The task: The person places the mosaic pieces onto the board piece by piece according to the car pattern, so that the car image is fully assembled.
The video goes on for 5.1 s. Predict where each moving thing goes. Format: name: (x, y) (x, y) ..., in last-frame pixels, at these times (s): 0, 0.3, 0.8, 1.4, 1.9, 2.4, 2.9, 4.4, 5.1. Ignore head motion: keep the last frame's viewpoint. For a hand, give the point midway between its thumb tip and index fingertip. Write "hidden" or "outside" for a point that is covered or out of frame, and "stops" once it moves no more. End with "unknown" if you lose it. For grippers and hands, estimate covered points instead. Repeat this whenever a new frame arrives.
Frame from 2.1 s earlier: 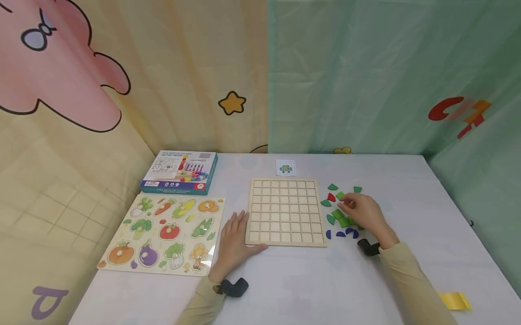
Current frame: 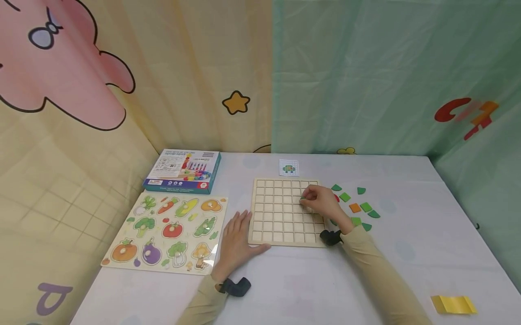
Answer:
dark green quarter-circle tile: (302, 201) (291, 201) (280, 199) stops
right hand: (301, 201) (290, 199) (279, 199) (278, 198) (278, 199) (278, 199) (286, 199) (346, 198) (345, 199)

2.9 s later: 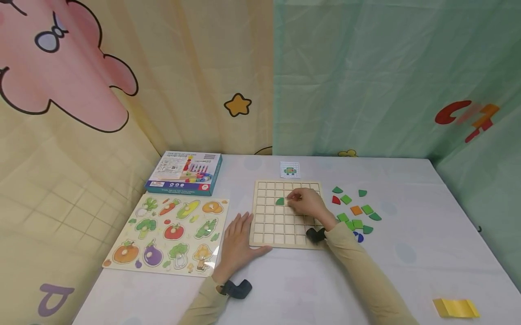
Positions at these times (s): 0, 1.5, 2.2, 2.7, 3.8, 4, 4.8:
light green square tile: (346, 200) (345, 198) (346, 199) (342, 195) (290, 200) stops
right hand: (287, 201) (347, 200) (346, 201) (342, 196) (291, 200) stops

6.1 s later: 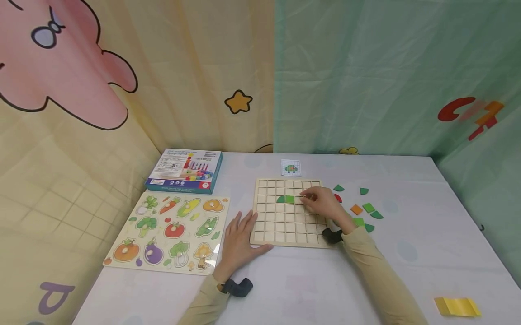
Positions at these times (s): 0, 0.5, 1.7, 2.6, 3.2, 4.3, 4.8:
dark green quarter-circle tile: (364, 190) hidden (363, 192) (362, 193) (327, 190) (298, 199) (298, 199)
right hand: (301, 198) (349, 187) (363, 192) (361, 192) (328, 194) (298, 199) (298, 199)

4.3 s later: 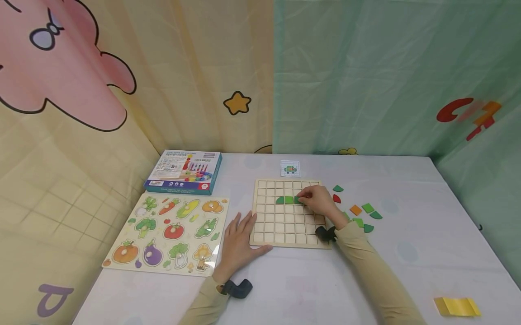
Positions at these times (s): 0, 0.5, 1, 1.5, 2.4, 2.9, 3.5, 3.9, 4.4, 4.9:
dark green quarter-circle tile: (376, 215) (376, 215) (376, 215) (376, 215) (375, 214) (374, 214) (373, 217) (373, 218) (372, 218) (346, 205)
right hand: (297, 200) (297, 200) (296, 201) (298, 202) (353, 202) (374, 215) (375, 221) (376, 223) (375, 220) (344, 207)

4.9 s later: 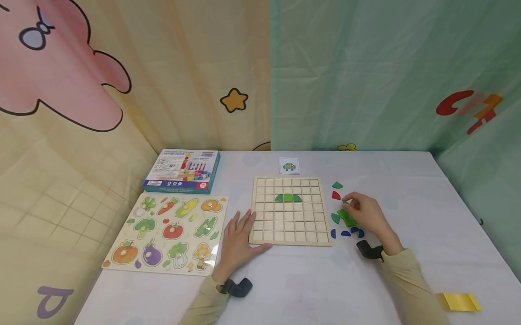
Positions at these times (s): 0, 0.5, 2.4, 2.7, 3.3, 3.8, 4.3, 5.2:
dark green quarter-circle tile: (345, 202) (304, 204) (269, 206) stops
right hand: (344, 204) (304, 205) (269, 205) (269, 206) (274, 206) (312, 197) (353, 191) (370, 205)

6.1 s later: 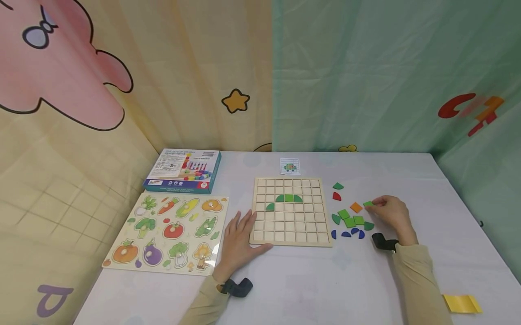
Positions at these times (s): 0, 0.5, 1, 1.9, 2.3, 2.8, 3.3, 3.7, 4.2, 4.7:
light green square tile: (368, 204) (367, 205) (343, 198) (283, 206) (278, 206) stops
right hand: (371, 208) (370, 206) (344, 200) (284, 206) (279, 206) (280, 204) (279, 205) (280, 206) (281, 209) (308, 205)

